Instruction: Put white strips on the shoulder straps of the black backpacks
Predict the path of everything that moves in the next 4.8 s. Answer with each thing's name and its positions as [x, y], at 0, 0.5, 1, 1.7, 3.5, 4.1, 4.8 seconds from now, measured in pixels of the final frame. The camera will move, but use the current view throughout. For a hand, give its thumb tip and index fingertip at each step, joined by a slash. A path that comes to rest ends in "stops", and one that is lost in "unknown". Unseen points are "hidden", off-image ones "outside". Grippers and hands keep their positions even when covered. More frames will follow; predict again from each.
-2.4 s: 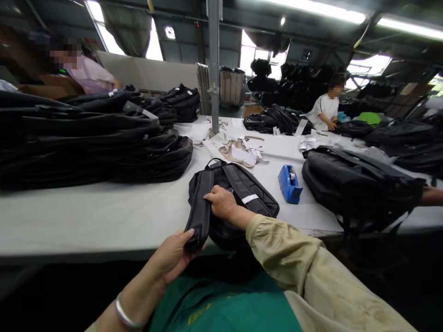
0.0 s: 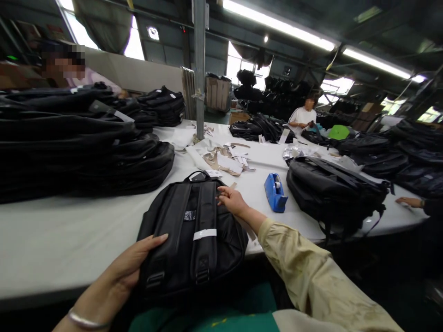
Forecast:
black backpack: [192, 232] [192, 234] [192, 234] [191, 235] [187, 244] [187, 242] [188, 240]
white paper strip: [242, 226] [238, 224] [201, 232] hidden [180, 237] [179, 236] [159, 233]
left hand: [171, 244]/[175, 238] [171, 246]/[175, 242] [159, 230]/[166, 229] [160, 235]/[159, 235] [162, 240]/[162, 243] [159, 241]/[160, 243] [167, 245]/[166, 245]
right hand: [220, 199]/[217, 191] [234, 219]/[236, 212] [216, 235]/[214, 236] unknown

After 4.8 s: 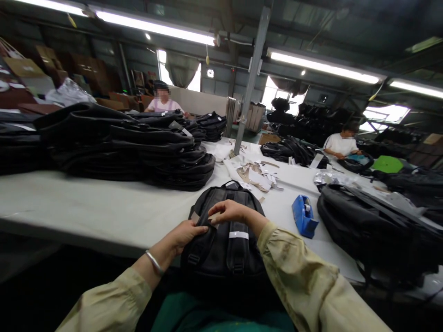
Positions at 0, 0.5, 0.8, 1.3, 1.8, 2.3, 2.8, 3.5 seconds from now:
white paper strip: [206, 219] [208, 223] [208, 224] [211, 227] [212, 229] [201, 224] stops
right hand: [213, 224]/[209, 218] [206, 220]/[200, 217] [206, 222]/[199, 219] [205, 221]/[201, 221] [203, 221]/[202, 225] [202, 229]/[200, 227] [205, 227]/[203, 223] [205, 230]/[203, 227]

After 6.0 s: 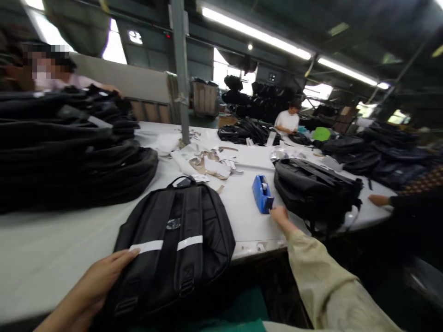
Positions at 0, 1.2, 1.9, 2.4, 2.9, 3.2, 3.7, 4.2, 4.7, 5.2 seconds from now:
black backpack: hidden [171, 247] [174, 245] [174, 246] [175, 247] [177, 246] [177, 247] [174, 246] [175, 248] [179, 240]
white paper strip: hidden [146, 249] [147, 250] [142, 245] [141, 243] [149, 242] [150, 243] [162, 250] stops
right hand: [267, 210]/[268, 210] [145, 252]/[156, 250] [154, 256]/[162, 252] [145, 241]/[156, 246] [149, 243]/[157, 245] [149, 235]/[155, 246] [148, 242]/[155, 248] [226, 244]/[224, 236] [203, 294]/[195, 272] [222, 222]/[225, 227]

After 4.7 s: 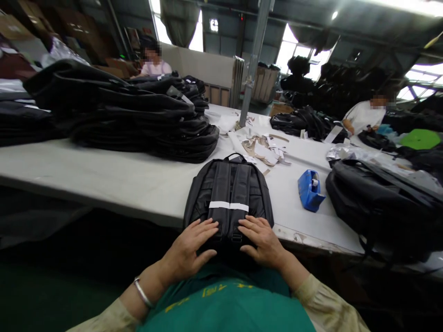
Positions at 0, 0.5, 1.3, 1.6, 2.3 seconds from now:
black backpack: [228, 203] [228, 201] [226, 205] [227, 202] [233, 184]
left hand: [210, 246]/[218, 229] [203, 192]/[201, 198] [206, 188]/[204, 194] unknown
right hand: [243, 244]/[239, 226] [264, 199]/[264, 206] [261, 199]/[263, 201] [258, 176]/[263, 173] [241, 160]/[240, 162]

